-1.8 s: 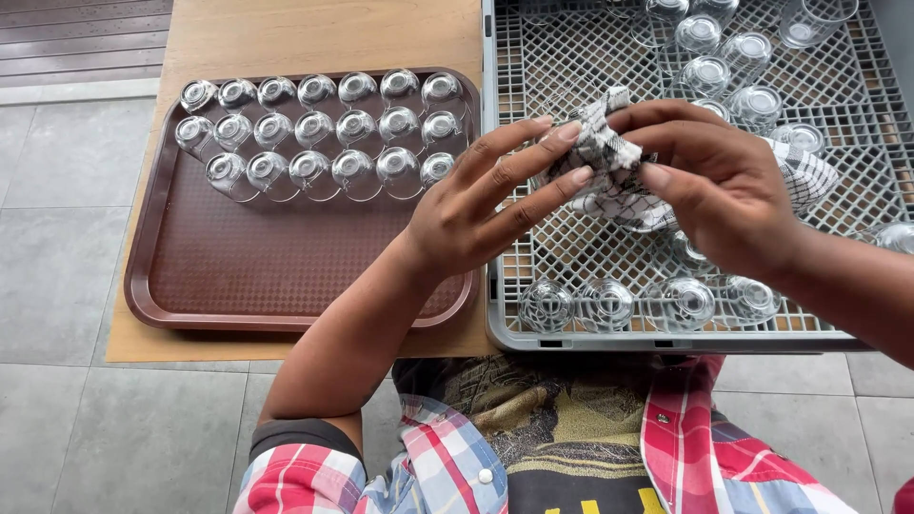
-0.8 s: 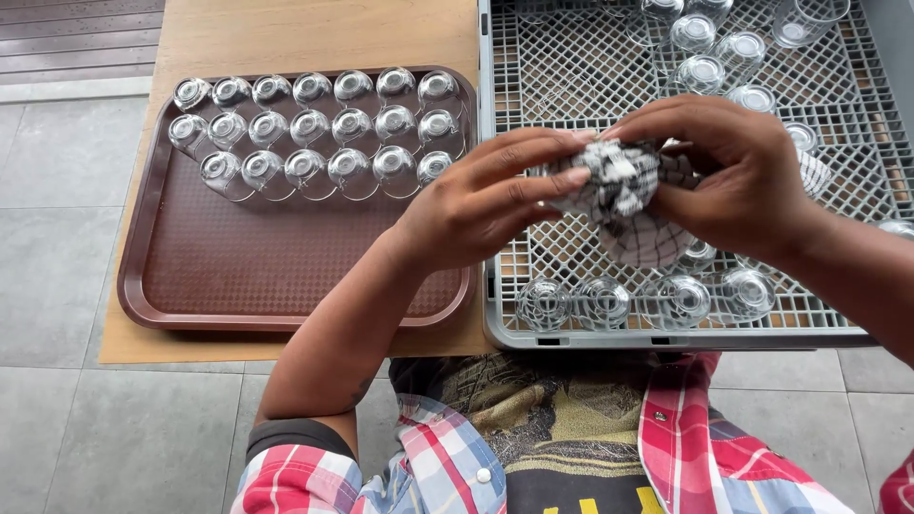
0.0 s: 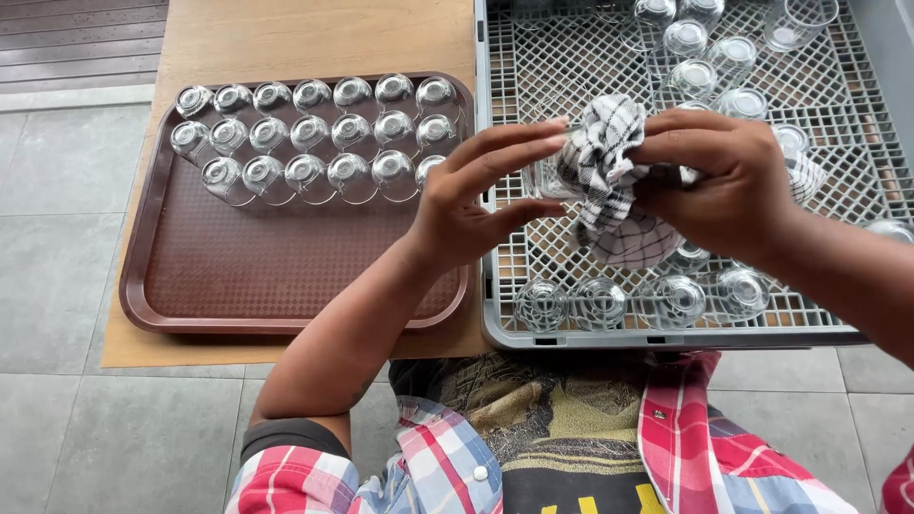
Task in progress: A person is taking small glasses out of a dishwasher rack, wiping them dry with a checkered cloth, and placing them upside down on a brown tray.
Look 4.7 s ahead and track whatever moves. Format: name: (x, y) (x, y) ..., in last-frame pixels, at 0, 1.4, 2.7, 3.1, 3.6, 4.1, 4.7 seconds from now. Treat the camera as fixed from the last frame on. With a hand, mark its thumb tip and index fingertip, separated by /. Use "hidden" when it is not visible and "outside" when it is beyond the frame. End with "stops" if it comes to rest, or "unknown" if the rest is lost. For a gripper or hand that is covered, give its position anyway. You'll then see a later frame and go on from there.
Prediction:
small clear glass: (554, 174) (546, 189) (485, 99) (549, 154) hidden hidden (582, 208)
black and white checkered cloth: (621, 183) (628, 206) (705, 179) (703, 165) (605, 227) (622, 207) (637, 204)
left hand: (563, 216)/(554, 143) (564, 224)/(550, 106) (449, 109)/(467, 70) (538, 187)/(536, 117) (573, 242)/(589, 175) (595, 246)/(562, 153) (591, 240)/(584, 174)
right hand: (624, 181)/(631, 155) (615, 236)/(586, 187) (704, 142)/(712, 109) (662, 160)/(702, 97) (576, 276)/(592, 192) (586, 242)/(615, 250) (620, 167)/(619, 202)

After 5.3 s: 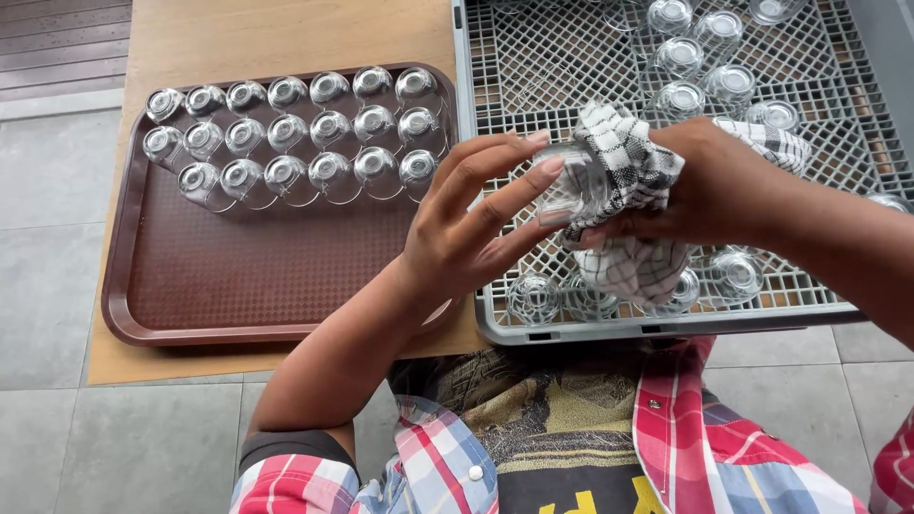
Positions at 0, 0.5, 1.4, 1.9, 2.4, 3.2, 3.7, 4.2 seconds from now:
small clear glass: (570, 187) (578, 196) (592, 210) (590, 199) (569, 217) (568, 199) (538, 148) (571, 198)
black and white checkered cloth: (634, 193) (626, 207) (639, 182) (635, 181) (627, 203) (614, 211) (649, 185) (633, 189)
left hand: (567, 214)/(551, 168) (566, 240)/(586, 207) (563, 219)/(585, 197) (549, 221)/(575, 185) (569, 238)/(561, 188) (570, 218)/(569, 184) (545, 195)/(501, 122) (569, 222)/(565, 166)
right hand: (599, 244)/(616, 197) (598, 265)/(595, 220) (568, 282)/(528, 184) (558, 270)/(531, 176) (616, 163)/(649, 190) (571, 251)/(575, 225) (626, 152)/(628, 122) (559, 243)/(537, 169)

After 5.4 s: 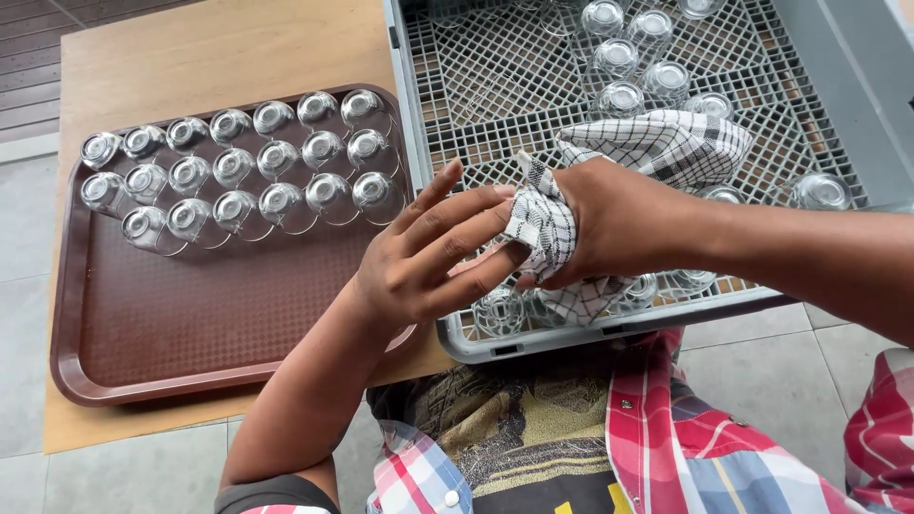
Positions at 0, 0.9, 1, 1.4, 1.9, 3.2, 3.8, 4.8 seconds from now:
small clear glass: hidden hidden hidden hidden (534, 243) hidden (424, 152) (430, 177)
black and white checkered cloth: (564, 214) (592, 240) (579, 234) (559, 225) (642, 163) (571, 160) (539, 187) (491, 228)
left hand: (505, 258)/(519, 252) (506, 260)/(524, 238) (514, 255)/(524, 230) (506, 269)/(508, 232) (509, 271)/(516, 235) (526, 243)/(503, 201) (441, 192)/(388, 135) (446, 219)/(422, 148)
right hand: (533, 291)/(535, 253) (532, 208)/(517, 197) (517, 208)/(506, 190) (521, 301)/(502, 238) (542, 253)/(540, 237) (538, 179)/(487, 99) (507, 292)/(467, 167) (515, 262)/(478, 191)

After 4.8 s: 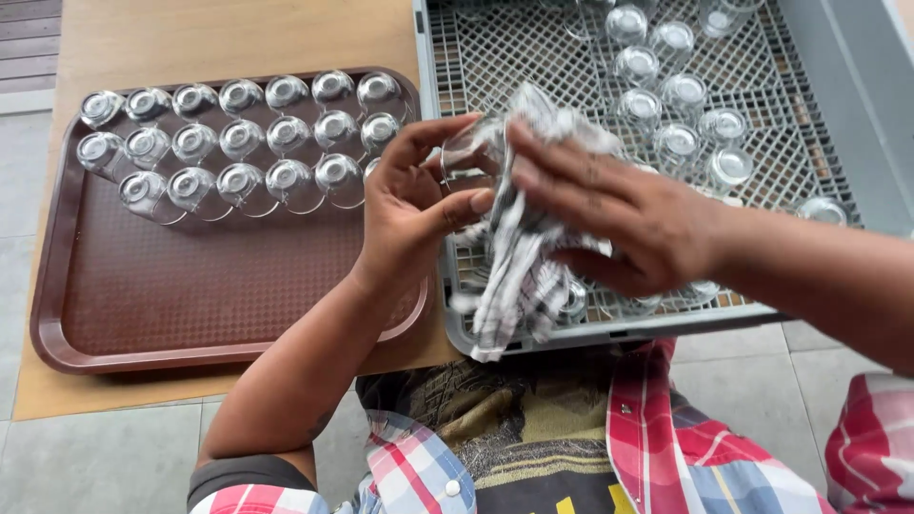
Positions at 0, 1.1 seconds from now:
small clear glass: (474, 157) (494, 143)
black and white checkered cloth: (531, 214) (571, 180)
right hand: (547, 252)/(529, 173) (592, 153)/(582, 160)

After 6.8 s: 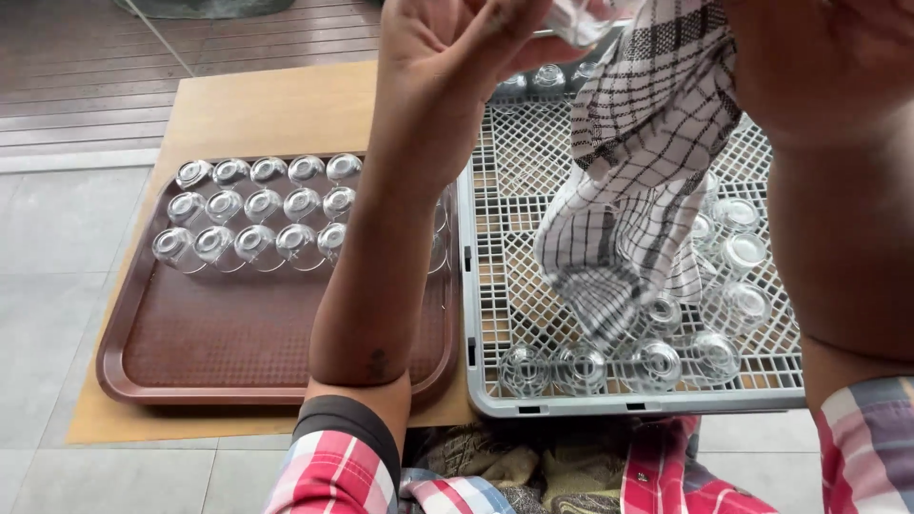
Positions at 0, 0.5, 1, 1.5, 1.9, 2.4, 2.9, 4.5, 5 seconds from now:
small clear glass: (588, 20) (562, 71) (665, 97) (727, 99) (676, 156) (656, 24) (617, 5) outside outside
black and white checkered cloth: hidden hidden hidden (767, 226) (750, 243) (725, 168) hidden (608, 107) (581, 134)
left hand: outside (574, 69)/(576, 33) (699, 106)/(699, 25) (742, 205)/(686, 5) (673, 235)/(634, 14) (622, 136)/outside (614, 84)/outside (596, 47)/outside (558, 25)/outside

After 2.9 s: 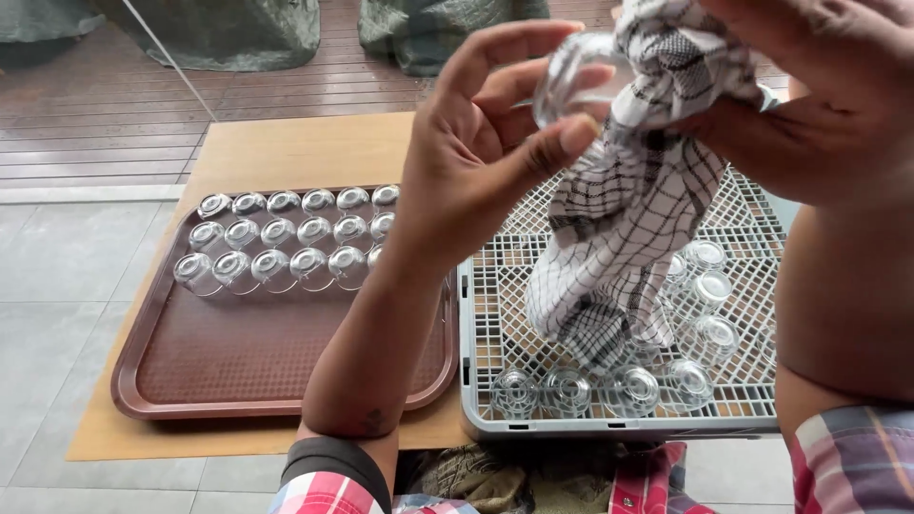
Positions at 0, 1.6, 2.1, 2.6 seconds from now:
small clear glass: (586, 86) (534, 71) (531, 68) (493, 66)
black and white checkered cloth: hidden (587, 156) (565, 177) (545, 197)
left hand: (585, 140)/(571, 46) (575, 111)/(501, 27) (544, 94)/(463, 9) (529, 86)/(458, 9)

